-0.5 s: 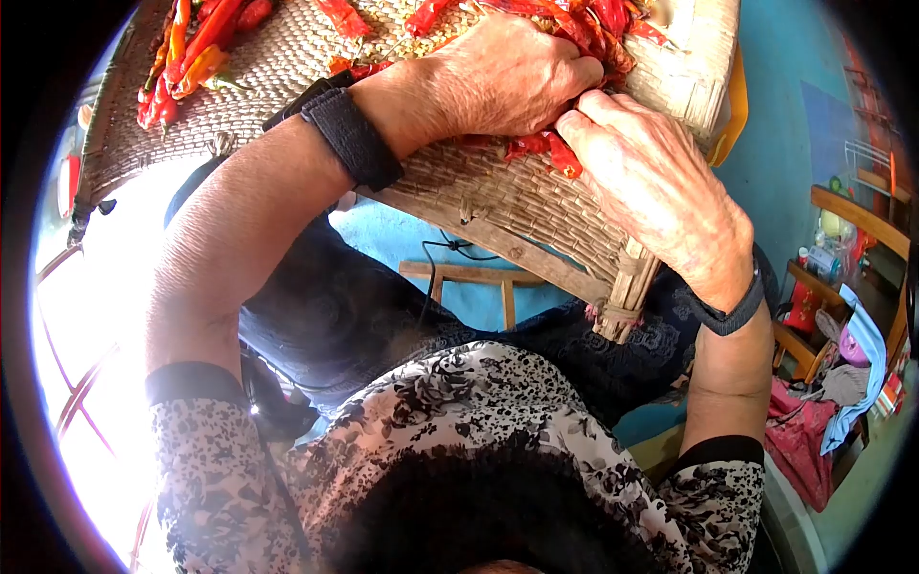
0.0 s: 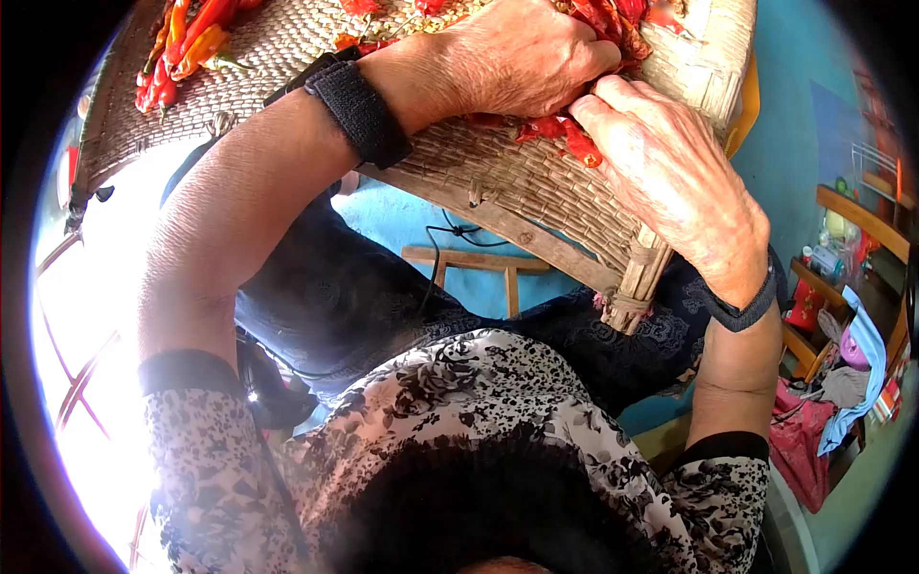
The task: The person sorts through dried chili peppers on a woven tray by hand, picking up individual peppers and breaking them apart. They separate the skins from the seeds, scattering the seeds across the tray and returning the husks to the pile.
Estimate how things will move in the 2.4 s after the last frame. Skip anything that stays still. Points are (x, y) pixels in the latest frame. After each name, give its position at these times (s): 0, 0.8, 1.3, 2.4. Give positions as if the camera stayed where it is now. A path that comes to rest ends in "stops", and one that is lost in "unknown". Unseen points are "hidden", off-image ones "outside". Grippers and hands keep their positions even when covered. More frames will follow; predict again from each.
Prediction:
long wrinkled dried red chili: (570, 131) (573, 138) (576, 142) (566, 162)

